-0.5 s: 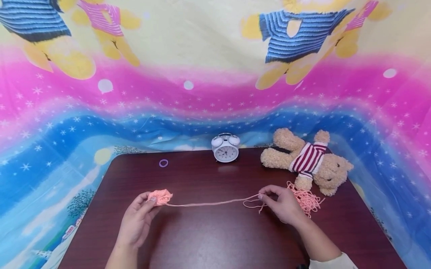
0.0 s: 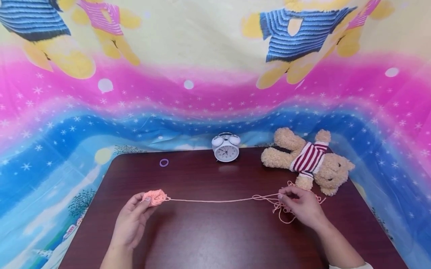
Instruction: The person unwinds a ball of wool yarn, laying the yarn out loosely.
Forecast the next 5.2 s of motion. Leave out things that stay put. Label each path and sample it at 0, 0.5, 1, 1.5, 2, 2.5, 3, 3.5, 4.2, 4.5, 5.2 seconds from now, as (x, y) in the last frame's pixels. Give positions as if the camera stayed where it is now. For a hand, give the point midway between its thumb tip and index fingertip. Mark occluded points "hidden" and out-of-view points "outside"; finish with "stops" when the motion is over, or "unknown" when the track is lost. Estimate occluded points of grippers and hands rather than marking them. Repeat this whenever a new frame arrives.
small peach wool yarn ball: (156, 197) (147, 199) (139, 200) (132, 201) (135, 200) (143, 199) (150, 196) (160, 195) (179, 197) (188, 197) (195, 198)
left hand: (147, 196) (140, 197) (131, 199) (123, 201) (127, 200) (135, 199) (142, 196) (152, 194) (172, 195) (180, 196) (188, 197)
right hand: (276, 195) (297, 195) (322, 193) (337, 193) (326, 193) (299, 191) (290, 188) (269, 186) (232, 194) (216, 201) (201, 205)

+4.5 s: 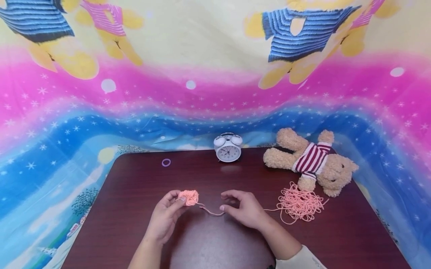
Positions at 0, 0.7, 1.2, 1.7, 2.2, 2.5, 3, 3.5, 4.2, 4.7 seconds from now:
small peach wool yarn ball: (189, 197) (197, 198) (193, 197) (186, 197) (180, 196) (175, 196) (168, 195) (161, 195) (153, 195) (145, 196)
left hand: (182, 196) (190, 197) (186, 196) (180, 196) (172, 195) (168, 195) (162, 194) (156, 194) (147, 194) (138, 196)
right hand: (218, 201) (203, 205) (211, 203) (225, 200) (240, 198) (250, 197) (269, 194) (286, 194) (316, 193) (330, 195)

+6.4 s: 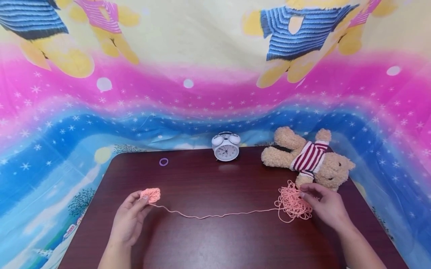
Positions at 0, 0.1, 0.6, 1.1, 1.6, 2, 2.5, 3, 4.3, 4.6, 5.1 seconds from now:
small peach wool yarn ball: (151, 195) (152, 194) (159, 192) (170, 193) (180, 193) (189, 192) (197, 193) (194, 192) (187, 197) stops
left hand: (144, 195) (145, 194) (152, 192) (164, 192) (174, 192) (182, 192) (191, 192) (188, 193) (179, 194) stops
right hand: (297, 190) (295, 189) (281, 185) (253, 188) (229, 193) (210, 200) (198, 207) (200, 208) (230, 191) (240, 190) (247, 190)

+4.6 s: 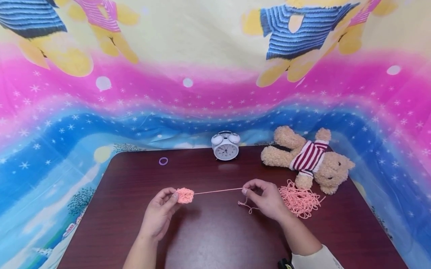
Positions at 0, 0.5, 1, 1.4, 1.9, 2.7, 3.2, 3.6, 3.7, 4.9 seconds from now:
small peach wool yarn ball: (185, 196) (186, 197) (180, 203) (175, 200) (167, 199) (144, 198) (126, 200) (136, 200) (140, 200) (160, 197)
left hand: (175, 193) (176, 194) (171, 195) (165, 195) (157, 194) (133, 193) (114, 195) (124, 195) (129, 194) (150, 191)
right hand: (240, 190) (247, 189) (255, 184) (273, 182) (295, 183) (328, 185) (337, 189) (321, 190) (314, 190) (284, 184)

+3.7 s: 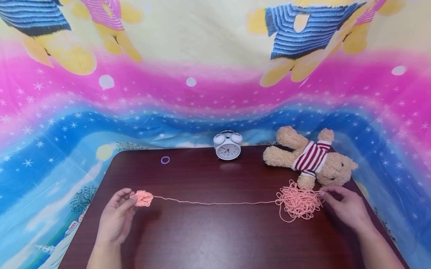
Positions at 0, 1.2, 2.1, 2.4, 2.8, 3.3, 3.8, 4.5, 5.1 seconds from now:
small peach wool yarn ball: (143, 199) (163, 196) (179, 200) (183, 203) (186, 205) (186, 204) (183, 208) (179, 205) (178, 209)
left hand: (131, 193) (152, 190) (173, 191) (176, 193) (181, 194) (180, 193) (179, 196) (173, 195) (172, 198)
right hand: (317, 191) (286, 184) (239, 189) (221, 195) (200, 204) (200, 206) (213, 198) (238, 185) (256, 182)

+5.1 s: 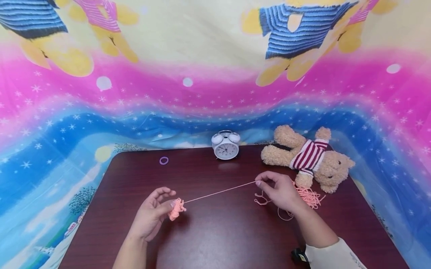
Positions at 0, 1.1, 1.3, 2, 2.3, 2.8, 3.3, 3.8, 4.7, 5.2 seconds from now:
small peach wool yarn ball: (176, 208) (172, 200) (169, 202) (151, 202) (140, 201) (118, 202) (98, 201) (113, 199) (149, 192) (170, 193)
left hand: (170, 198) (161, 195) (158, 195) (138, 194) (126, 195) (103, 195) (82, 198) (98, 195) (135, 185) (157, 185)
right hand: (253, 181) (286, 180) (292, 179) (318, 179) (326, 181) (340, 184) (348, 187) (328, 186) (294, 183) (263, 184)

